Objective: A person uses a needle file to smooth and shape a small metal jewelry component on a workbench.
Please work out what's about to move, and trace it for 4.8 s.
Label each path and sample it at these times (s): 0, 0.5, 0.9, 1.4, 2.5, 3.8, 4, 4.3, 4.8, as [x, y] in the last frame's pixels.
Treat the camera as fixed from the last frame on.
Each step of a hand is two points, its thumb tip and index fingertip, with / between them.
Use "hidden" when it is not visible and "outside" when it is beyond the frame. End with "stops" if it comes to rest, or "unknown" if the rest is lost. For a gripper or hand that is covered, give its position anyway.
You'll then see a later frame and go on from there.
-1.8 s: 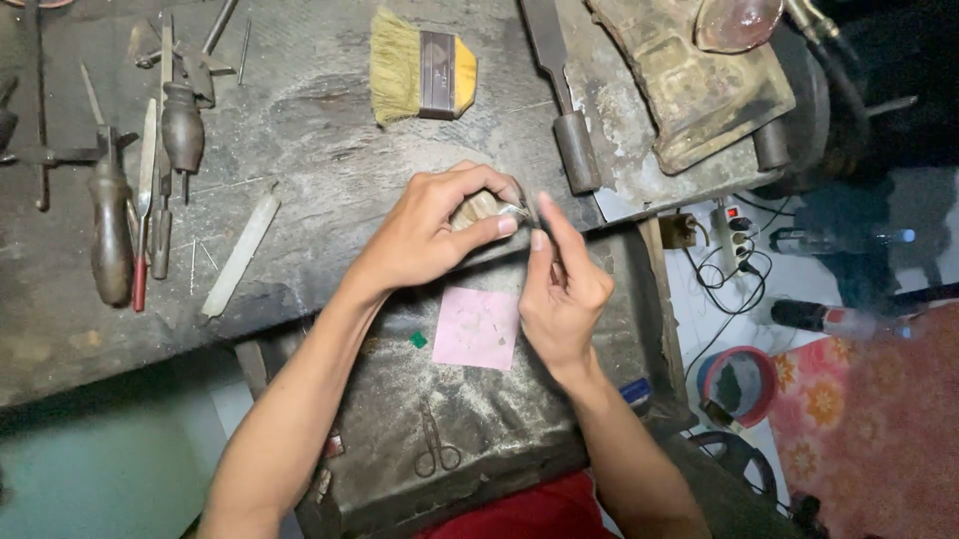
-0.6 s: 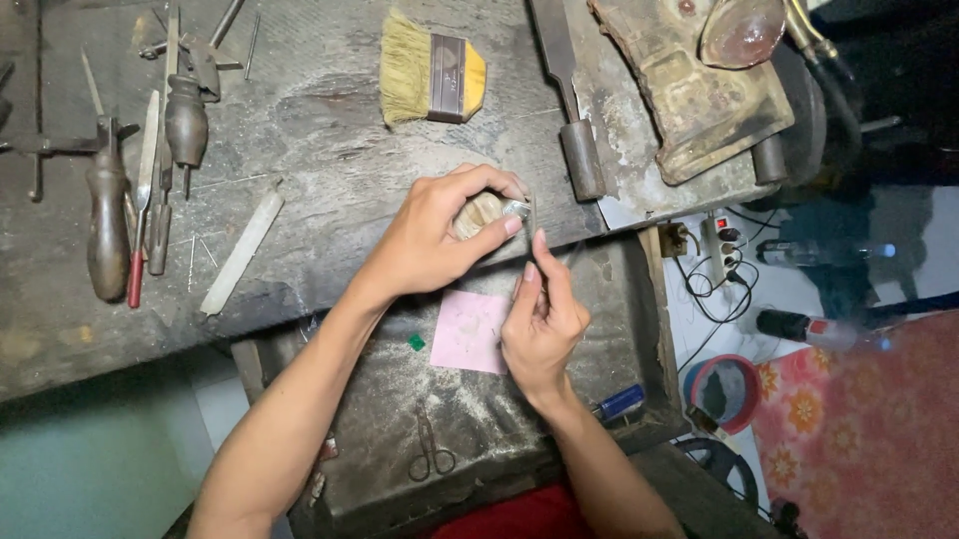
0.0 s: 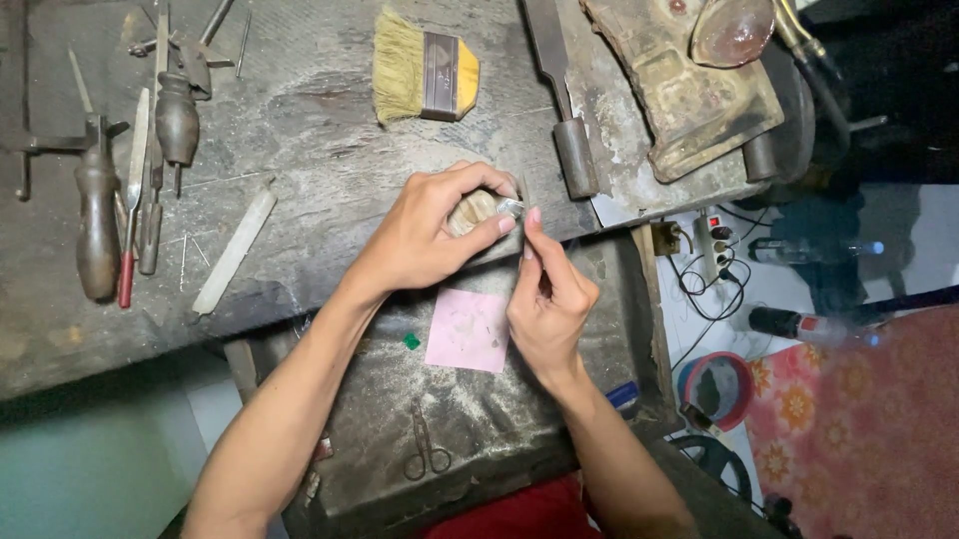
needle file with red handle: [526, 232] [550, 227] [554, 247] [535, 250] [560, 230] [567, 226] [525, 206] [561, 222] [541, 212]
right hand: [534, 245]/[520, 226] [557, 234]/[546, 203] [562, 256]/[551, 226] [543, 263]/[530, 243] [586, 242]/[554, 246] [611, 245]/[572, 243] [569, 227]/[526, 224] [607, 245]/[565, 241] [592, 240]/[544, 231]

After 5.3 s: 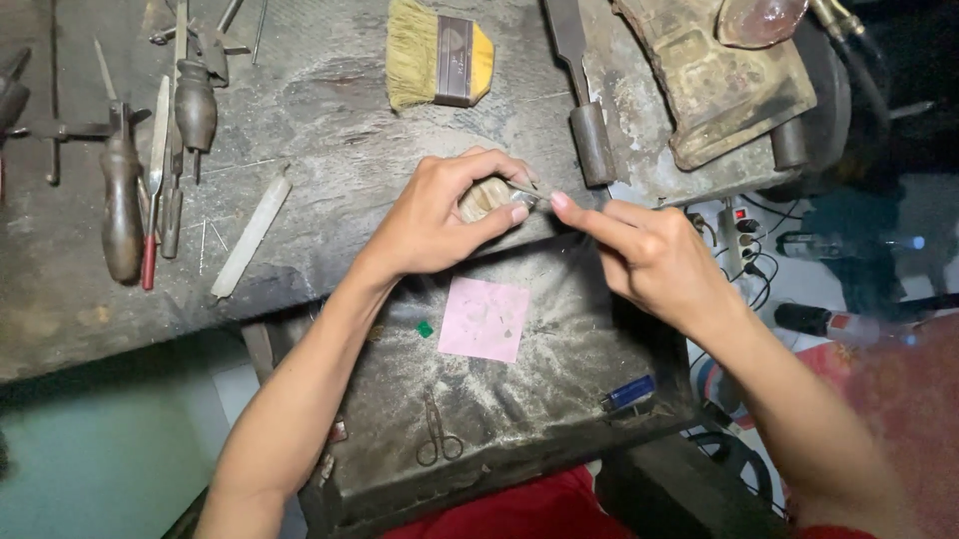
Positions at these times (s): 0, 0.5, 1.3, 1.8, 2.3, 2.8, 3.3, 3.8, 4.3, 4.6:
needle file with red handle: [557, 202] [578, 213] [557, 236] [536, 239] [544, 230] [538, 189] [566, 219] [550, 214] [532, 208] [532, 208]
small silver ring: [523, 196] [525, 198] [524, 196] [523, 194] [523, 195] [521, 195] [521, 188] [491, 160] [472, 163] [477, 179]
left hand: [525, 211]/[527, 186] [526, 210]/[528, 185] [523, 210]/[526, 185] [524, 210]/[526, 185] [523, 211]/[528, 186] [525, 211]/[528, 185] [527, 204]/[527, 174] [494, 182]/[483, 143] [490, 188]/[460, 128] [493, 201]/[468, 162]
right hand: [606, 228]/[557, 217] [626, 233]/[579, 227] [567, 263]/[547, 245] [531, 263]/[525, 240] [551, 244]/[537, 226] [575, 212]/[534, 212] [556, 211]/[548, 196] [512, 76]/[513, 28] [466, 127]/[477, 17] [442, 121]/[469, 20]

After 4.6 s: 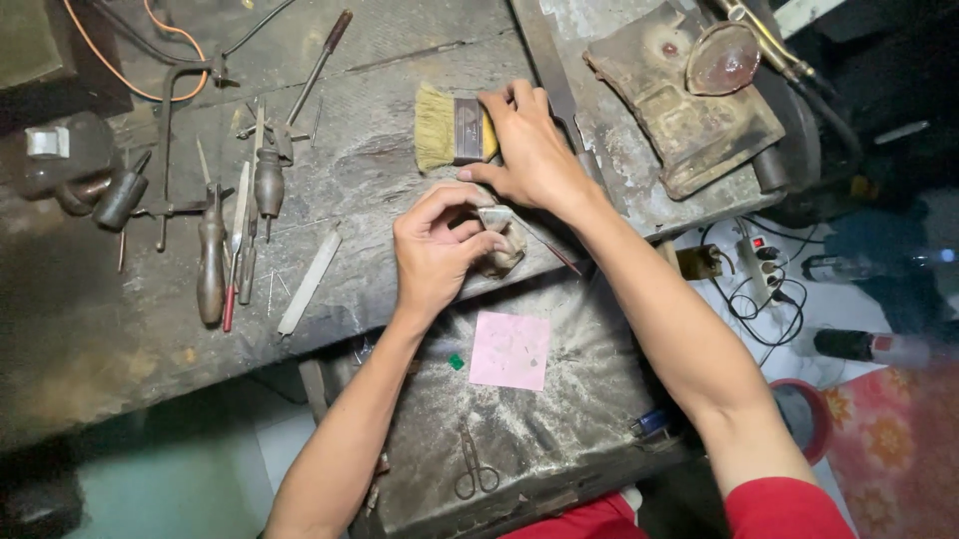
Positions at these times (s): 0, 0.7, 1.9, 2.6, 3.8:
needle file with red handle: [542, 238] [542, 238] [542, 238] [550, 249] [570, 248]
wide yellow paintbrush: [457, 129] [548, 195] [552, 120] stops
small silver ring: [493, 219] hidden [490, 222] [493, 213] [533, 224]
left hand: [508, 236]/[485, 205] [519, 237]/[496, 203] [511, 232]/[495, 204] [513, 222]/[498, 196] [548, 249]/[541, 203]
right hand: [462, 177]/[479, 97] [606, 209]/[635, 182] [586, 145]/[613, 92] [570, 267]/[557, 246] [570, 270]/[570, 239]

